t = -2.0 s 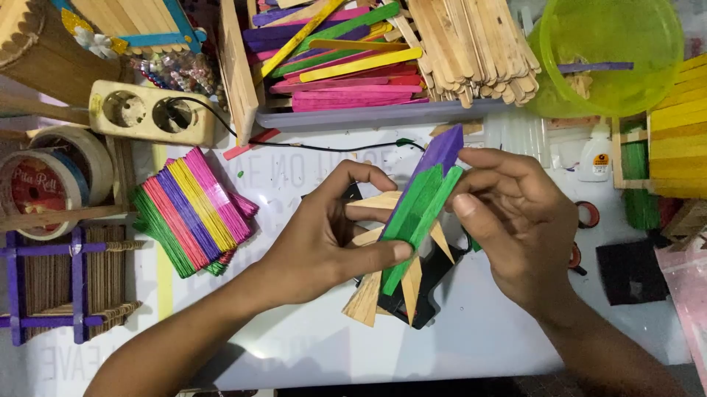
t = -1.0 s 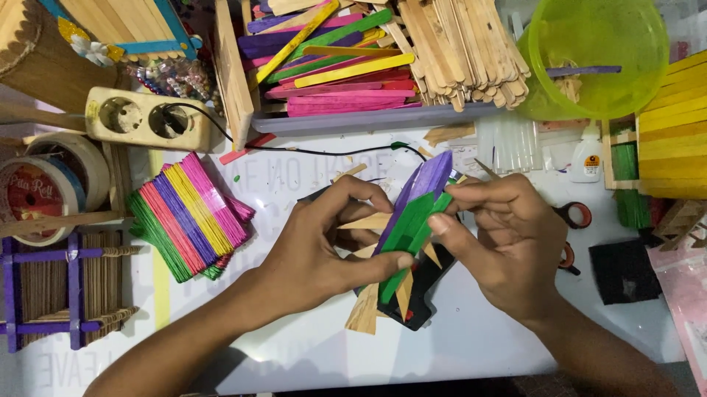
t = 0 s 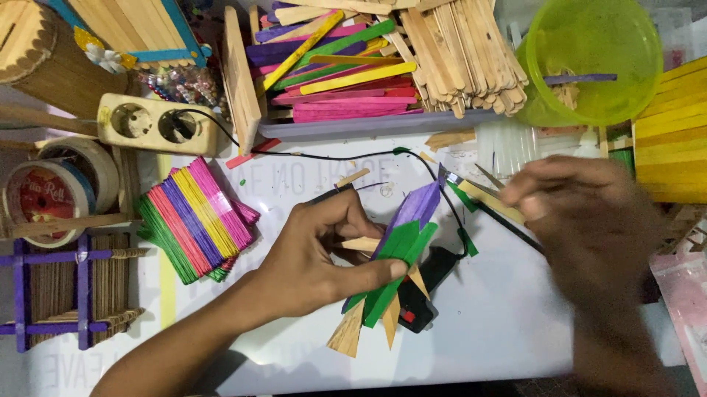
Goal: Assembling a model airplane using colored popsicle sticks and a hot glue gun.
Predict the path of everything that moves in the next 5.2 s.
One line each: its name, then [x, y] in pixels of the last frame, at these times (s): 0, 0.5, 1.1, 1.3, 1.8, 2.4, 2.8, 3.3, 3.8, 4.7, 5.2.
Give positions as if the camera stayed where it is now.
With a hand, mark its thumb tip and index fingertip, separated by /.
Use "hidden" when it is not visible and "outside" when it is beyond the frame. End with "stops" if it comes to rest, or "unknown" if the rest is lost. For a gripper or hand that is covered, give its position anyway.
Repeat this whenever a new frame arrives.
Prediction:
purple and green popsicle-stick airplane: [393, 254] [368, 243] [366, 246] [364, 247] [369, 256] [381, 257] stops
green popsicle stick: [400, 273] [376, 257] [374, 266] [374, 265] [380, 273] [390, 278] stops
black pencil: [508, 224] [508, 224] [500, 234] [566, 304] [546, 313] [530, 317] [531, 317] [531, 318] [533, 318] [541, 319] [541, 320]
left hand: [404, 263]/[358, 252] [377, 250]/[339, 240] [378, 258]/[338, 247] [376, 260]/[347, 239] [381, 273]/[384, 184] [391, 276]/[394, 194] [392, 277]/[395, 195] stops
right hand: [528, 194]/[537, 165] [551, 231]/[541, 208] [514, 267]/[499, 248] [601, 267]/[574, 244] [485, 310]/[480, 274] [458, 282]/[459, 265] [456, 279]/[455, 265] [457, 283]/[456, 261] [456, 285]/[458, 263] [458, 282]/[458, 267] [454, 285]/[457, 270]

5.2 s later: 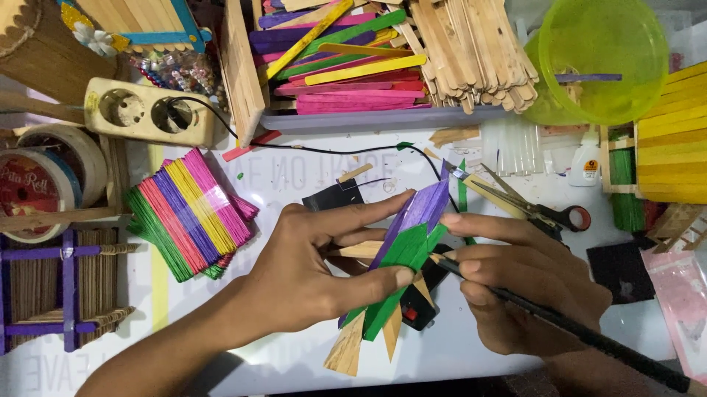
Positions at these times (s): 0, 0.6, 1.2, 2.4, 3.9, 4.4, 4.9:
purple and green popsicle-stick airplane: [394, 255] [396, 250] [386, 243] [311, 263] hidden hidden hidden
green popsicle stick: [405, 279] [406, 276] [395, 268] [454, 263] [405, 243] [396, 231] [411, 245]
black pencil: [561, 321] [595, 249] [505, 198] [486, 219] stops
black and red scissors: [536, 211] [536, 211] [536, 211] [536, 211] [536, 211] [537, 234] [474, 287]
left hand: [407, 276]/[414, 193] [408, 274]/[413, 189] [397, 263]/[398, 180] [322, 254]/[331, 217] [406, 263]/[417, 226] [397, 249]/[405, 208] [409, 261]/[416, 217]
right hand: [471, 285]/[472, 269] [497, 241]/[478, 234] [513, 232]/[522, 226] [486, 238]/[480, 256] [560, 264]/[531, 211] [551, 271]/[540, 214] [452, 342]/[454, 236]

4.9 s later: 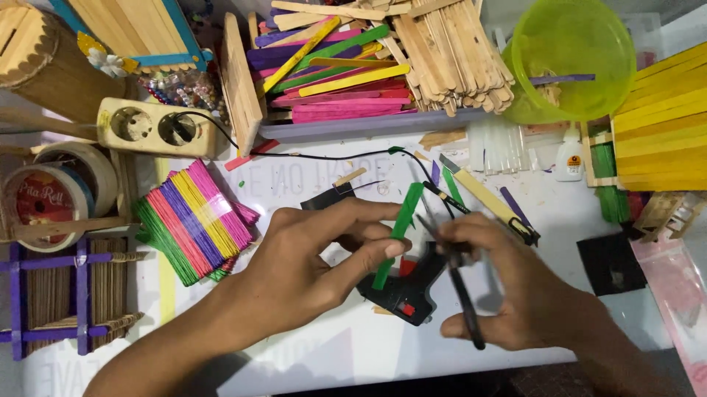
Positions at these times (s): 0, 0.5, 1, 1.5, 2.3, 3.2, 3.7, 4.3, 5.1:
black and red scissors: [451, 265] [403, 227] [407, 221] [408, 222] [411, 220] [409, 223] [413, 226] [415, 215] [472, 223]
left hand: [396, 249]/[401, 209] [397, 252]/[394, 211] [396, 248]/[396, 210] [395, 244]/[398, 210] [396, 243]/[399, 208] [398, 252]/[398, 208] [400, 253]/[404, 213] [401, 253]/[404, 214] [389, 220]/[379, 210]
right hand: [447, 334]/[444, 231] [433, 318]/[419, 234] [433, 318]/[418, 234] [425, 319]/[419, 236] [421, 311]/[417, 240] [421, 322]/[422, 239] [423, 313]/[419, 238] [421, 303]/[431, 229] [422, 270]/[444, 232]

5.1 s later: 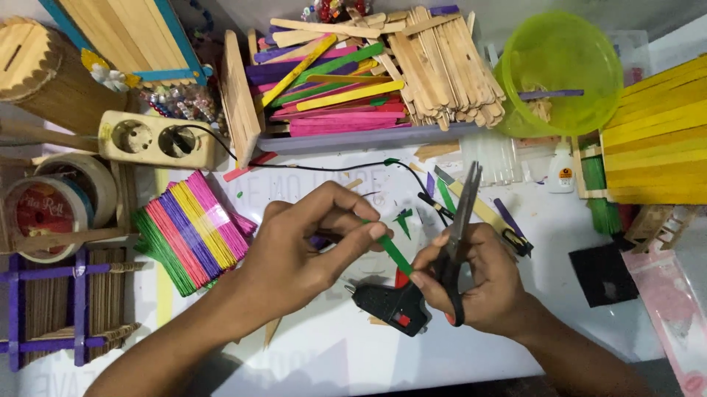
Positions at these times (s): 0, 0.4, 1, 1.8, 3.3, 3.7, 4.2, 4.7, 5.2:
green popsicle stick: [392, 251] [406, 239] [390, 239] [352, 175] [344, 173] [348, 172] [347, 173] [350, 170] [361, 185]
black and red scissors: [457, 243] [468, 246] [457, 239] [413, 272] [409, 272] [408, 269] [408, 270] [410, 268] [414, 273]
left hand: [383, 234]/[373, 224] [309, 176]/[322, 204] [385, 254]/[386, 258] [361, 201]/[360, 206] [350, 191]/[346, 210] [353, 191]/[351, 207] [354, 191]/[350, 207] [357, 190]/[349, 203] [345, 198]/[349, 128]
right hand: [417, 281]/[438, 244] [427, 271]/[451, 244] [414, 276]/[437, 244] [386, 332]/[394, 260] [400, 336]/[393, 259] [398, 335]/[395, 261] [400, 336]/[395, 260] [400, 333]/[393, 256] [416, 347]/[401, 272]

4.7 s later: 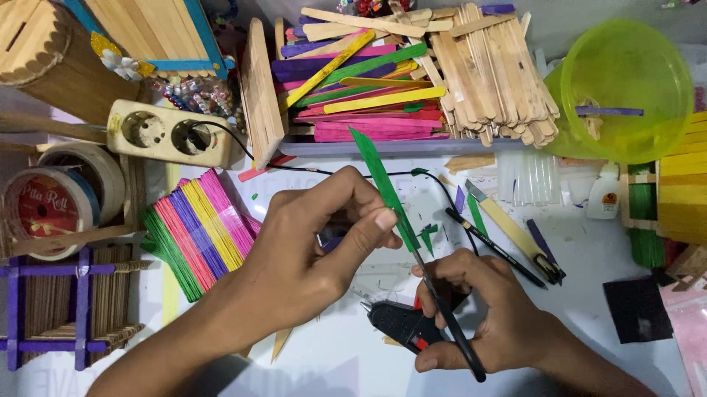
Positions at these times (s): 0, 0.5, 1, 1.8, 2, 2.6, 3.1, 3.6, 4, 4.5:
green popsicle stick: [386, 191] [389, 200] [366, 223] [370, 228] [372, 229] [373, 231] [371, 235] [370, 247] [371, 252] [368, 255]
black and red scissors: [435, 293] [443, 303] [438, 320] [440, 328] [440, 330] [440, 330] [437, 331] [438, 333] stops
left hand: [393, 216]/[381, 227] [380, 227]/[389, 143] [402, 283]/[421, 256] [409, 288]/[424, 264] [408, 292]/[428, 247] [399, 281]/[412, 256] [396, 281]/[410, 257] [398, 289]/[401, 267] [397, 293]/[397, 268] [396, 295]/[396, 273]
right hand: [420, 364]/[416, 277] [442, 389]/[427, 298] outside/[420, 308] outside/[418, 315] outside/[417, 314] outside/[422, 319] outside/[422, 320] outside/[426, 332] outside/[422, 327] outside/[417, 325]

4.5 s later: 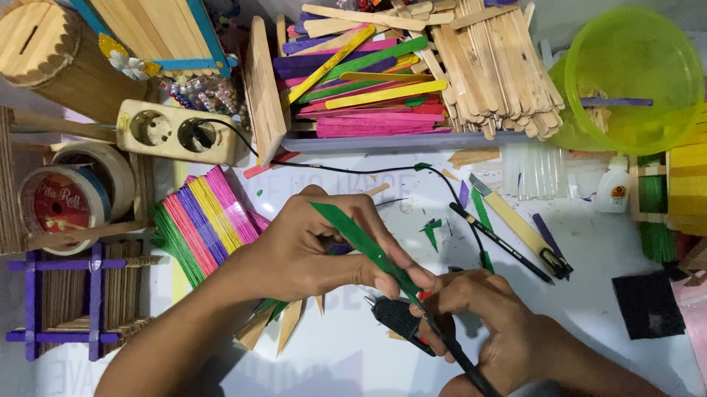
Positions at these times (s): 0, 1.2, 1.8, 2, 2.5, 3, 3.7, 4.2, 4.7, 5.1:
green popsicle stick: [368, 248] [364, 252] [374, 250] [374, 253] [374, 256] [381, 265] [380, 267] [388, 274] [396, 275] [395, 275]
left hand: [395, 287]/[396, 266] [396, 292]/[398, 273] [394, 269]/[410, 263] [393, 273]/[411, 263] [394, 276]/[409, 267] [399, 288]/[412, 274] [396, 287]/[411, 277] [401, 304]/[420, 280] [402, 287]/[421, 278] [400, 285]/[413, 280]
right hand: outside/[419, 319] outside/[432, 323] outside/[428, 311] outside/[426, 315] outside/[430, 319] outside/[432, 316] outside/[439, 316] outside/[438, 318] outside/[437, 313] outside/[437, 311]

